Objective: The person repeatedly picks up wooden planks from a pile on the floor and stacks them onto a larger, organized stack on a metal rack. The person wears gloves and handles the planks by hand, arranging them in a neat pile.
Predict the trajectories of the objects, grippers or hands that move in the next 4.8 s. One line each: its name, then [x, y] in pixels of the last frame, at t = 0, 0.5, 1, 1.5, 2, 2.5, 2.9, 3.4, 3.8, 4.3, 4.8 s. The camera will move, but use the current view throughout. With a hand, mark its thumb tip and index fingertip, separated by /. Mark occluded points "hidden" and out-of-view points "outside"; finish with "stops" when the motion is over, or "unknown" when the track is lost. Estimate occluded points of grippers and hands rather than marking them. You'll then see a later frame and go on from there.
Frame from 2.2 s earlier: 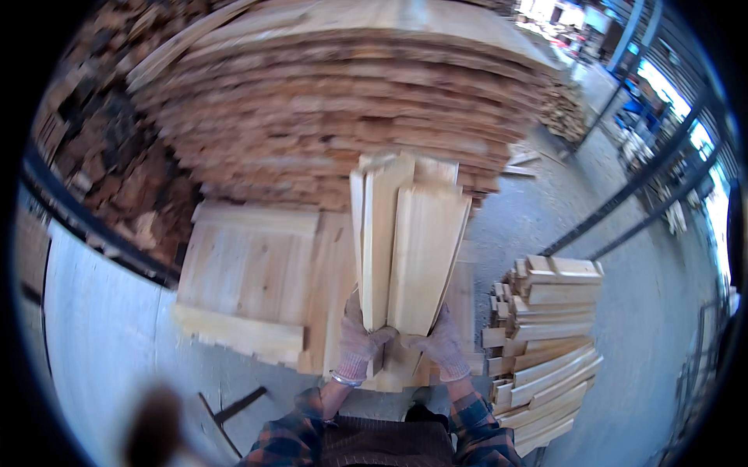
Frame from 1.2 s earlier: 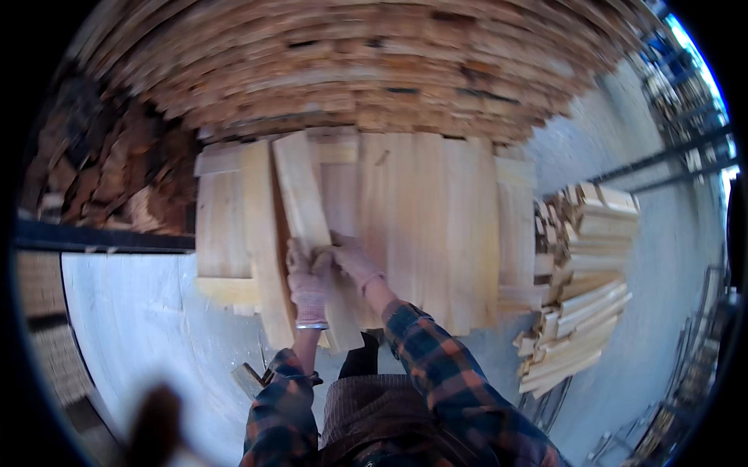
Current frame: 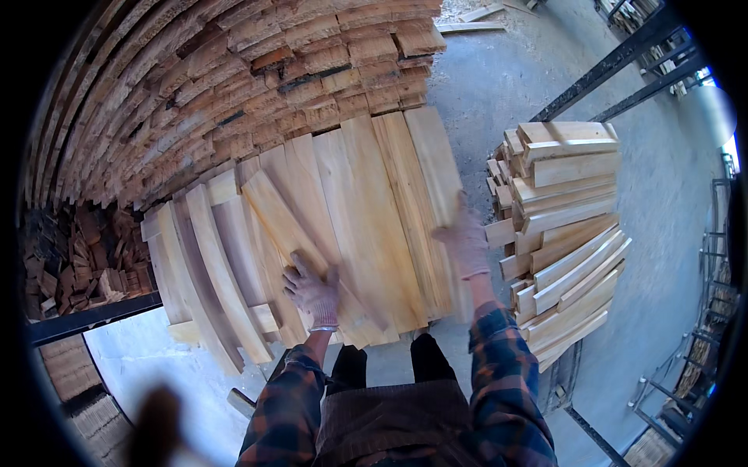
pale wooden plank: [448, 204] [457, 189] [451, 187] [451, 187] [451, 187] [451, 187] [451, 187] [451, 187] hidden hidden hidden
tan wooden plank: [306, 255] [310, 250] [372, 323] [410, 329] [391, 302] [367, 306] stops
pale wooden plank: [222, 278] [222, 278] [222, 278] [222, 278] [222, 278] [222, 278] [225, 269] [342, 185] [329, 149] stops
bunch of three wooden planks: [191, 292] [191, 292] [191, 292] [191, 289] [196, 286] [196, 287] [199, 280] [196, 275] [195, 281] [194, 286] [187, 277]
left hand: [333, 269]/[291, 256] [343, 262]/[306, 248] [359, 363]/[353, 323] [238, 321]/[214, 306] [222, 300]/[191, 295] [224, 309]/[193, 299] [218, 282]/[185, 274] [216, 286]/[183, 277] [217, 291]/[184, 283] [195, 292]/[178, 278] [176, 286]/[156, 275]
right hand: [441, 228]/[464, 193] [439, 220]/[448, 194] [375, 322]/[376, 306] [428, 319]/[432, 314] [370, 323]/[343, 292] [303, 314]/[291, 274] [226, 281]/[231, 238] [367, 193]/[340, 170] [354, 152]/[321, 144] [240, 293]/[236, 261] [216, 285]/[220, 255]

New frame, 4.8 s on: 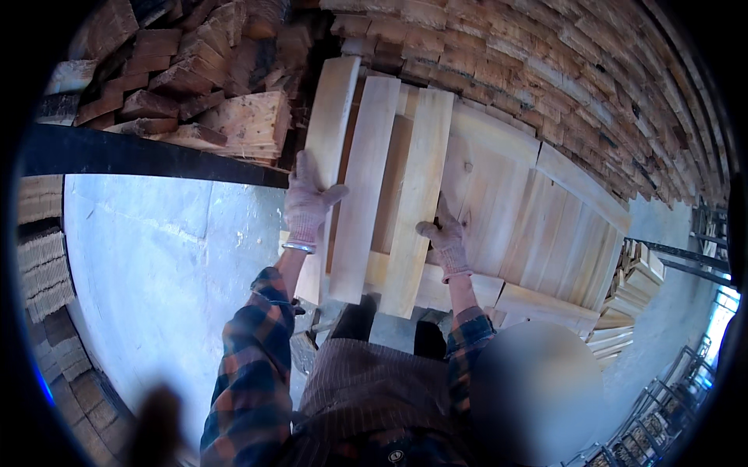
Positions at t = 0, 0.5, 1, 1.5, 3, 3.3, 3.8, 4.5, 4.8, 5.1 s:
bunch of three wooden planks: [367, 187] [356, 174] [354, 170] [360, 171] [353, 173] stops
left hand: [344, 190]/[303, 154] [318, 157]/[311, 143] [306, 159]/[302, 150] [297, 187]/[300, 183] [317, 252]/[330, 254] [419, 288]/[418, 285] [571, 340]/[569, 325] [578, 329]/[570, 320] [580, 332]/[576, 321] [578, 347]/[582, 332]
right hand: [422, 225]/[439, 192] [388, 208]/[404, 177] [386, 207]/[401, 178] [443, 173]/[453, 165] [399, 251]/[421, 219] [478, 340]/[496, 324] [540, 368]/[541, 369] [572, 378]/[567, 376] [574, 371]/[566, 368] [571, 356]/[564, 356]

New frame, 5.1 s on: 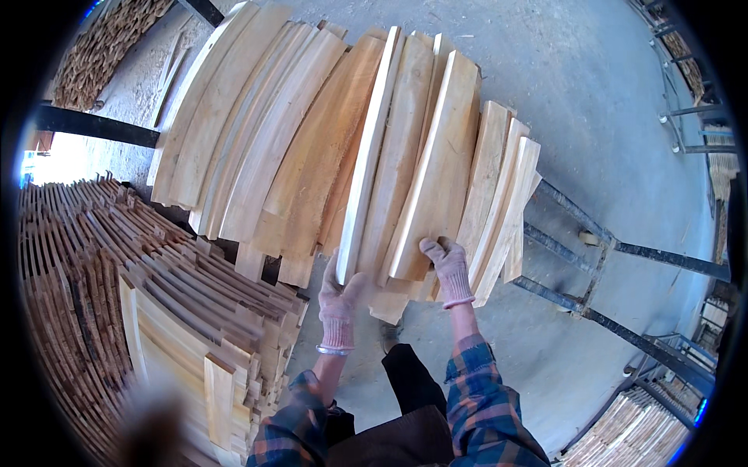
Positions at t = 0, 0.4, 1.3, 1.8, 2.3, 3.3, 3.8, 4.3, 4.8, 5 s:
large bundle of wooden planks: [403, 163] [424, 177] [406, 236] [387, 324] [356, 399] [144, 435] [125, 424] [186, 431] stops
left hand: [359, 275]/[336, 253] [365, 267]/[368, 254] [371, 319]/[375, 309] [374, 386]/[377, 363] [336, 442]/[351, 385] [172, 458]/[149, 444] [165, 448]/[158, 431] [190, 441]/[195, 433] [192, 436]/[199, 443] [193, 439]/[198, 440]
right hand: [418, 244]/[425, 243] [457, 224]/[465, 217] [435, 297]/[441, 275] [447, 362]/[442, 351] [450, 384]/[431, 358] [171, 439]/[158, 422] [155, 446]/[147, 425] [182, 412]/[185, 402] [199, 426]/[180, 401] [204, 430]/[183, 401]

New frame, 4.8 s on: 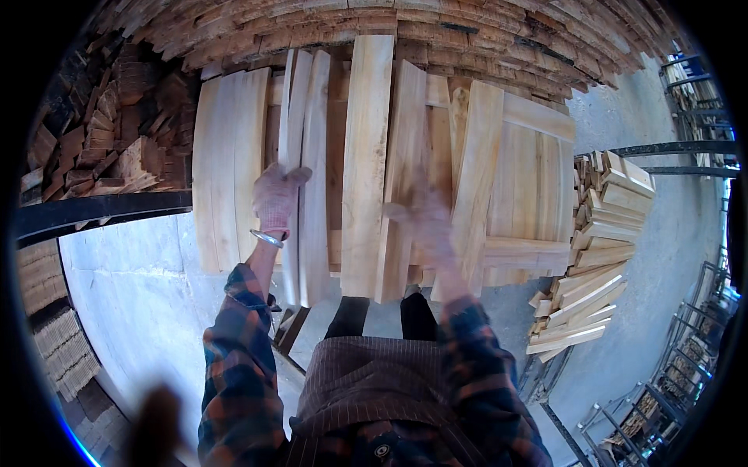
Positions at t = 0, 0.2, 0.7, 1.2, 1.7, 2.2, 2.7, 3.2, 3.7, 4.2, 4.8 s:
large bundle of wooden planks: [374, 181] [363, 184] [348, 183] [336, 180] [351, 186] stops
pale wooden plank: [366, 163] [366, 163] [366, 163] [366, 163] [366, 163] [366, 163] [366, 163] [366, 163] [334, 234] [308, 295] [259, 124]
left hand: [302, 171]/[284, 184] [286, 172]/[275, 176] [284, 176]/[268, 163] [266, 195]/[244, 177] [261, 194]/[242, 175] [204, 200]/[189, 204] [204, 200]/[196, 204] [207, 204]/[199, 206] [264, 276]/[262, 256] [272, 273]/[282, 269] [291, 199]/[259, 189]
right hand: [399, 203]/[430, 167] [381, 209]/[419, 166] [406, 200]/[427, 170] [395, 188]/[404, 161] [457, 203]/[499, 170] [409, 194]/[451, 158] [416, 202]/[454, 165] [433, 184]/[451, 160] [346, 271]/[335, 216] [349, 303]/[343, 268] [317, 151]/[285, 117]

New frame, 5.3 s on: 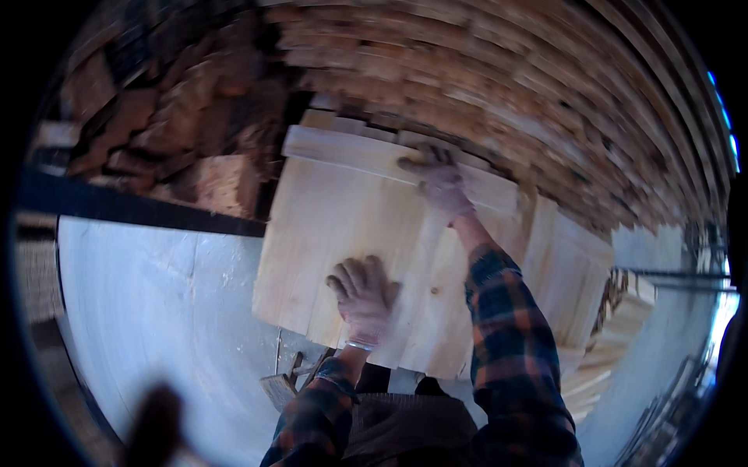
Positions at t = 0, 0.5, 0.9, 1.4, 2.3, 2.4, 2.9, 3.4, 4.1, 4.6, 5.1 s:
pale wooden plank: hidden hidden hidden [563, 378] [561, 382] [550, 385] [602, 369] [598, 278] [334, 274] [343, 286] [457, 281]
tan wooden plank: hidden hidden hidden [572, 363] [574, 374] [566, 377] [621, 365] [581, 283] [384, 354] [341, 334] [367, 327]
brownish wooden plank: hidden hidden hidden [581, 370] [581, 377] [569, 382] [617, 370] [600, 289] hidden hidden [451, 311]
left hand: [397, 283]/[369, 258] [375, 273]/[351, 248] [526, 325]/[519, 298] [561, 357]/[556, 339] [557, 400]/[555, 385] [548, 410]/[542, 395] [585, 421]/[592, 386] [585, 367]/[582, 335] [384, 349]/[355, 338] [383, 364]/[366, 351] [407, 340]/[408, 311]
right hand: [424, 177]/[407, 159] [440, 361]/[448, 335] [505, 407]/[514, 395] [523, 410]/[519, 409] [541, 402]/[538, 398] [538, 410]/[532, 404] [593, 405]/[588, 391] [550, 339]/[564, 310] [393, 337]/[398, 310] [387, 341]/[369, 303] [478, 355]/[500, 301]

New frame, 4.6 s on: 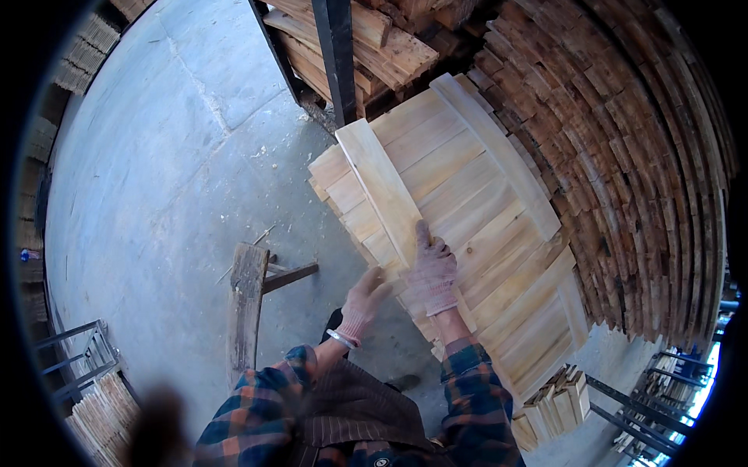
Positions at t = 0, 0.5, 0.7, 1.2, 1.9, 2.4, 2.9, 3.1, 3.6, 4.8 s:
pale wooden plank: [500, 152] [500, 152] [500, 152] [500, 152] [500, 152] [500, 152] [500, 152] [512, 164] [506, 159] [549, 215]
pale wooden plank: [392, 210] [476, 272] [529, 338] [521, 345] [520, 337] [485, 314] [503, 311] [509, 343] [432, 228] [487, 317]
tan wooden plank: [372, 239] [393, 247] [385, 241] [383, 237] [383, 244] stops
brownish wooden plank: hidden [478, 275] [525, 340] [519, 326] [526, 326] [541, 312] stops
left hand: [388, 287]/[375, 271] [417, 284]/[439, 257] [404, 274]/[425, 248] [391, 289]/[418, 253] [458, 377]/[459, 363] [424, 289]/[415, 258] [489, 204]/[505, 162] [497, 183]/[521, 154] [443, 272]/[483, 246] [511, 344]/[509, 323]
right hand: [409, 269]/[425, 224] [473, 328]/[515, 293] [505, 352]/[540, 346] [516, 358]/[532, 345] [513, 356]/[531, 343] [471, 369]/[503, 340] [479, 376]/[513, 347] [481, 392]/[514, 367] [501, 198]/[511, 167] [484, 378]/[484, 354]

